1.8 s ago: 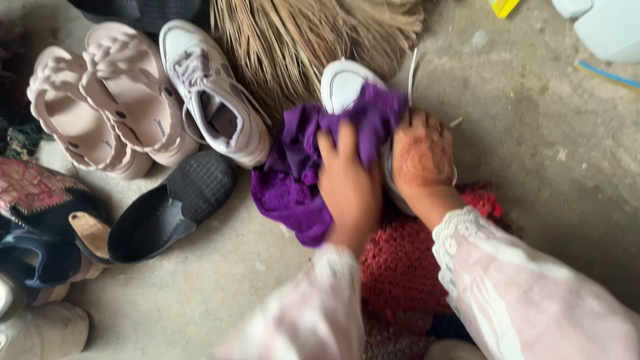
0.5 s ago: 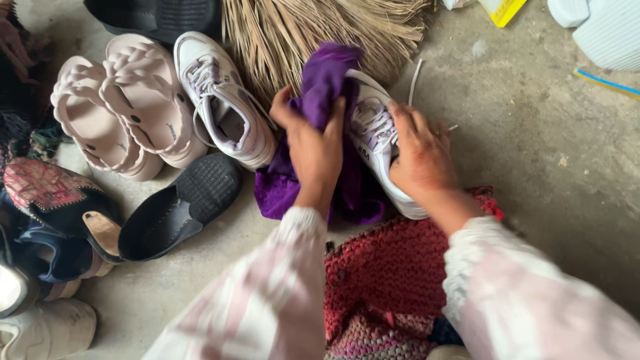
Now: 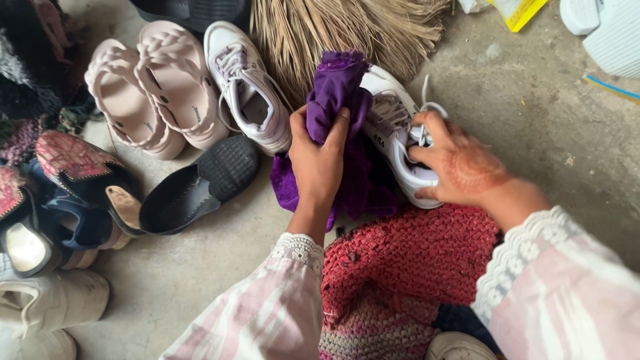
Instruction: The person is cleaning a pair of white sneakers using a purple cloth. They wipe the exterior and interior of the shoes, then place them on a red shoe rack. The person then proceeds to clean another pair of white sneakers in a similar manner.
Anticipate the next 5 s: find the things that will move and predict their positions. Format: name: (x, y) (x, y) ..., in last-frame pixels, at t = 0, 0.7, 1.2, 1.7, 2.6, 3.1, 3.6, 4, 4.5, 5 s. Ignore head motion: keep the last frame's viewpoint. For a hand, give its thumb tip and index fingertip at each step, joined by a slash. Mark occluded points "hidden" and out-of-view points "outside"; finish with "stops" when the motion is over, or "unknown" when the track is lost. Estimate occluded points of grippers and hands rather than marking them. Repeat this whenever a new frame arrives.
purple cloth: (335, 140) (325, 124) (331, 124) (325, 162) (323, 168) (322, 161) (333, 153) (336, 148) (338, 135) (329, 142)
left hand: (342, 111)/(312, 107) (325, 80)/(298, 82) (333, 72)/(304, 66) (370, 151)/(346, 132) (394, 174)/(375, 143) (381, 163)/(362, 138) (374, 142)/(356, 123) (376, 143)/(362, 126) (356, 125)/(338, 112) (361, 137)/(342, 116)
right hand: (419, 193)/(410, 153) (409, 56)/(420, 51) (395, 169)/(412, 118) (396, 165)/(417, 112) (429, 133)/(420, 114) (435, 126)/(434, 111) (434, 120)/(428, 111) (440, 116)/(430, 111) stops

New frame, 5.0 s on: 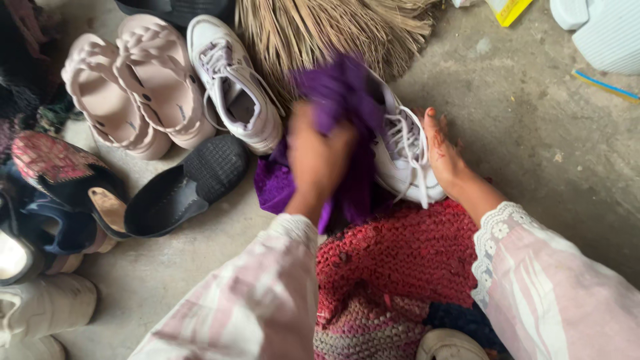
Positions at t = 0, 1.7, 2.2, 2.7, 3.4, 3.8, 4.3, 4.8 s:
purple cloth: (322, 140) (333, 169) (212, 99) (163, 121) (203, 145) (208, 132) (216, 128) (207, 137)
white and lavender sneaker: (398, 140) (385, 131) (362, 133) stops
white and lavender sneaker: (234, 85) (234, 85) (228, 77) (223, 69) (322, 159) (319, 153) stops
left hand: (355, 135)/(335, 113) (364, 167)/(349, 145) outside (74, 31)/(53, 39) (275, 134)/(264, 102) (262, 100)/(265, 87) (256, 101)/(257, 76) (249, 110)/(248, 90)
right hand: (433, 115)/(429, 110) (426, 117)/(413, 113) (327, 142)/(317, 86) (258, 146)/(251, 109) (334, 150)/(336, 148) (332, 149)/(334, 152) (326, 149)/(331, 153) (322, 145)/(328, 148)

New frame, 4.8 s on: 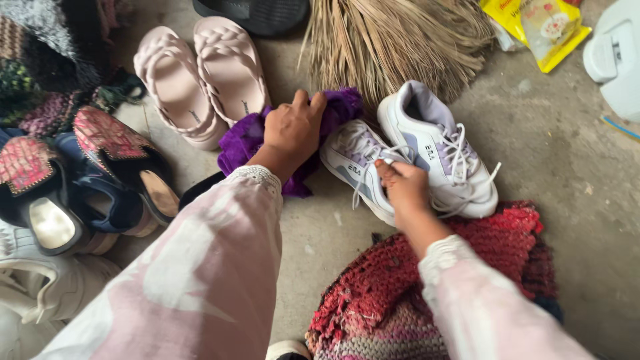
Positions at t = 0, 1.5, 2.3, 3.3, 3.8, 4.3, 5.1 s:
purple cloth: (270, 138) (301, 140) (294, 142) (326, 138) (325, 143) (339, 170) (343, 153)
white and lavender sneaker: (365, 168) (430, 140) (395, 151) (404, 94) (403, 94) (388, 99) (401, 118)
left hand: (315, 119)/(318, 100) (421, 137)/(428, 85) (332, 100)/(319, 70) (350, 81)/(324, 62) (369, 97)/(341, 80) (406, 187)/(389, 150) (361, 98)/(337, 81)
right hand: (375, 161)/(376, 165) (388, 183)/(394, 169) (415, 113)/(416, 114) (429, 95)/(429, 91) (425, 101)/(425, 96) (423, 118)/(423, 117) (422, 124)/(423, 120)

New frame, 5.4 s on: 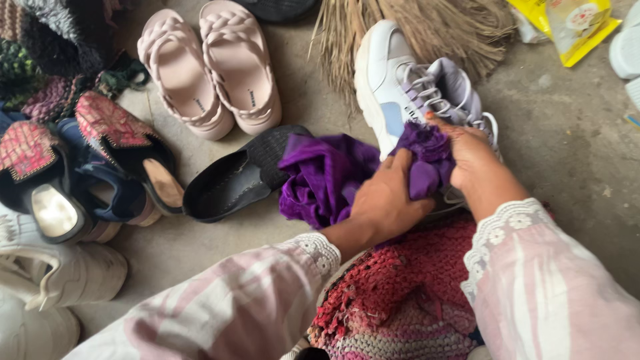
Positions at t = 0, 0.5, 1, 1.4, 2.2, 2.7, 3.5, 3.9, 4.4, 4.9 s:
purple cloth: (345, 175) (339, 175) (352, 162) (356, 182) (313, 133) (331, 125) stops
white and lavender sneaker: (464, 112) (464, 112) (464, 112) (464, 112) (464, 112) (464, 112) (467, 140) (472, 99) (471, 124) (480, 120)
white and lavender sneaker: (398, 100) (398, 96) (403, 110) (397, 105) (394, 107) (370, 141) (629, 103) (621, 109) (511, 140) (545, 147)
left hand: (430, 192)/(406, 148) (429, 193)/(404, 152) (387, 118)/(356, 98) (379, 128)/(354, 116) (280, 42)/(246, 24) (359, 65)/(354, 14) (425, 124)/(445, 103) (443, 90)/(416, 85) (456, 129)/(459, 129) (443, 126)/(447, 121)
right hand: (431, 118)/(428, 114) (433, 115)/(430, 110) (430, 117)/(429, 115) (420, 116)/(423, 113) (425, 121)/(423, 116) (390, 136)/(390, 120) outside outside (536, 146)/(537, 143) (551, 157)/(544, 155)

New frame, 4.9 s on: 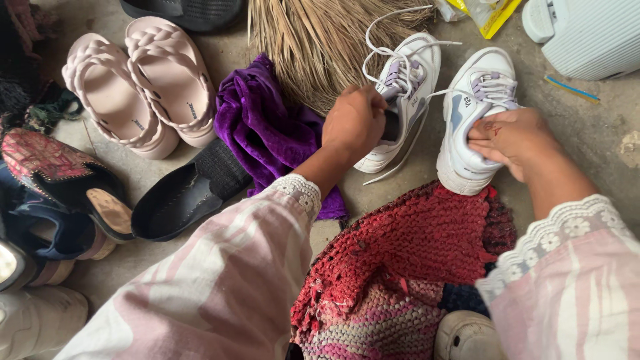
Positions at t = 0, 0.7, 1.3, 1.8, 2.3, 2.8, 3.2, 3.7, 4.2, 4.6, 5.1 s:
white and lavender sneaker: (398, 100) (410, 88) stops
white and lavender sneaker: (478, 118) (482, 126) (487, 138) (485, 129) (477, 129) (464, 124) (466, 114) (460, 120) (474, 126) (470, 120) (469, 123)
left hand: (376, 111)/(381, 106) (471, 48)/(473, 58) (539, 85)/(532, 90) (502, 87)/(513, 82) (502, 51)/(499, 62) (456, 50)/(420, 56) (460, 87)/(426, 94) (430, 87)/(424, 81) (512, 88)/(511, 76) (503, 85)/(481, 70) (489, 91)/(501, 82)
right hand: (484, 126)/(479, 125) (576, 73)/(557, 72) (544, 65)/(536, 74) (527, 86)/(529, 79) (538, 97)/(534, 92) (555, 129)/(563, 124) (502, 96)/(479, 118) (525, 122)/(517, 119) (511, 44)/(507, 39) (507, 99)/(506, 86) (511, 103)/(515, 94)

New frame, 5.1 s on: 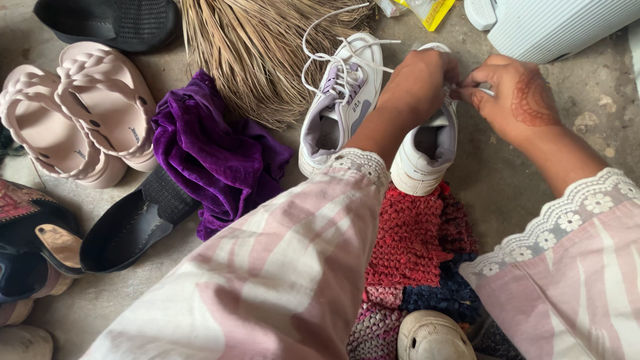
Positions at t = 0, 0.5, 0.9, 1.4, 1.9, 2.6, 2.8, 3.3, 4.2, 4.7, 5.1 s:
white and lavender sneaker: (340, 102) (340, 102) (340, 102) (340, 102) (340, 102) (340, 102) (340, 102) (340, 102) (340, 102) (323, 108) (159, 60)
white and lavender sneaker: (427, 122) (423, 122) (424, 115) (424, 122) (424, 119) (419, 119) (420, 120) (418, 123) (419, 122) (406, 109) (306, 51)
left hand: (441, 88)/(451, 78) (438, 104)/(444, 95) (403, 127)/(410, 114) (439, 59)/(446, 55) (444, 73)/(444, 76) (448, 93)/(445, 72) (439, 95)/(441, 81) (441, 94)/(428, 76) (368, 119)/(367, 92) (308, 139)/(305, 131) (221, 111)/(223, 115)
right hand: (464, 97)/(468, 88) (460, 97)/(459, 96) (495, 94)/(489, 99) (470, 83)/(464, 75) (469, 28)/(465, 29) (448, 94)/(446, 89) (451, 96)/(451, 88) (449, 88)/(447, 83) (458, 81)/(475, 79) (431, 126)/(425, 122) (345, 100)/(350, 89)

